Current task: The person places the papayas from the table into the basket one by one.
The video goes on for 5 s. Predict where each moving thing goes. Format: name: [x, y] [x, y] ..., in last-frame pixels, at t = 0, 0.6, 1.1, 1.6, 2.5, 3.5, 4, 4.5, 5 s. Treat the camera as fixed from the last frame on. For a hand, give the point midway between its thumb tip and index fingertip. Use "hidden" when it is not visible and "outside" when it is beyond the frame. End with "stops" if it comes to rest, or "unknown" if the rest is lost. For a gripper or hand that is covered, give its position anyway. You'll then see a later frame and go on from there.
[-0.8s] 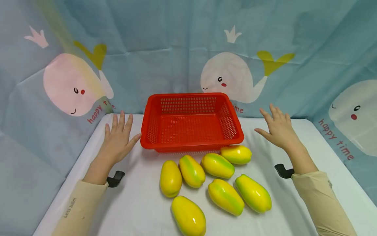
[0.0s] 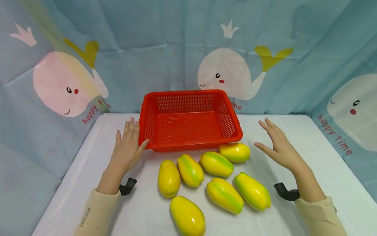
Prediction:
yellow-green papaya: [253, 191] [253, 191] [251, 188] [250, 186] [250, 185] [254, 176] [243, 151] [224, 131] [212, 121]
right hand: [255, 134] [253, 185] [247, 192] [246, 188] [245, 187] [250, 176] [240, 153] [222, 131] [209, 120]

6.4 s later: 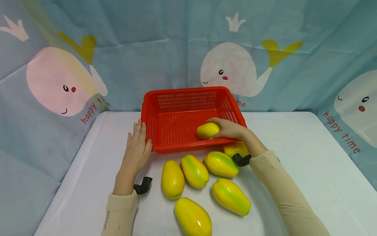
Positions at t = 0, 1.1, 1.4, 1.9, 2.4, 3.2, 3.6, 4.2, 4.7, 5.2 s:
right hand: [205, 131] [211, 122] [225, 122] [249, 132] [251, 140] [242, 149] [241, 150] [241, 151] [240, 151] [243, 150]

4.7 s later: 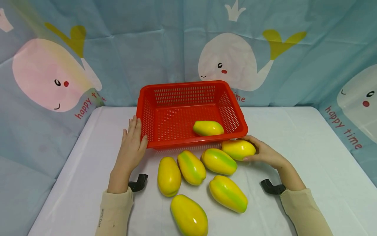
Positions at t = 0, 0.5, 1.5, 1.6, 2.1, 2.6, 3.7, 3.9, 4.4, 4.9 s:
yellow-green papaya: [239, 150] [243, 148] [266, 135] [267, 132] [261, 115] [235, 111] [195, 123] [192, 126] [190, 129] [187, 129]
right hand: [239, 148] [242, 147] [265, 132] [267, 129] [262, 112] [236, 108] [193, 119] [189, 122] [186, 128] [182, 129]

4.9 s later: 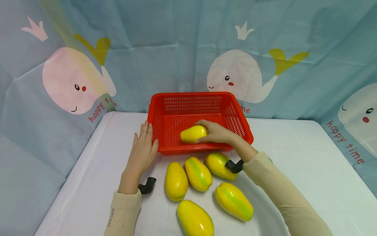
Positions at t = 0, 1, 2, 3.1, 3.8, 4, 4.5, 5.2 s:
right hand: [191, 134] [187, 136] [198, 132] [227, 176] [231, 189] [231, 190] [228, 192] [228, 192]

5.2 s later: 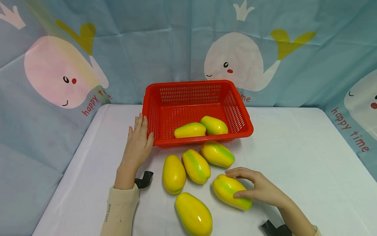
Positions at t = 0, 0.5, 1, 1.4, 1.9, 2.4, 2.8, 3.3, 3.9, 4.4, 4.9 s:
yellow-green papaya: [232, 192] [232, 189] [229, 187] [229, 188] [227, 187] [227, 188] [229, 187] [230, 177] [220, 152] [217, 132] [215, 121]
right hand: [227, 186] [227, 185] [224, 190] [222, 190] [221, 189] [221, 189] [223, 189] [224, 178] [215, 152] [212, 131] [211, 119]

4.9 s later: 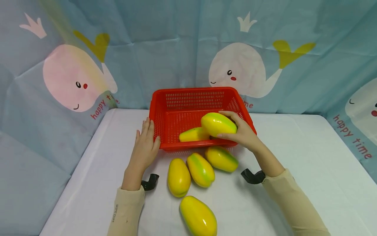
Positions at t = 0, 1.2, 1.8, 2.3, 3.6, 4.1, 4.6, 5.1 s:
yellow-green papaya: [219, 125] [206, 128] [199, 122] [207, 126] [199, 120] [194, 119] [190, 124] [191, 126]
right hand: [215, 123] [202, 127] [196, 121] [203, 124] [195, 119] [191, 119] [190, 122] [193, 119]

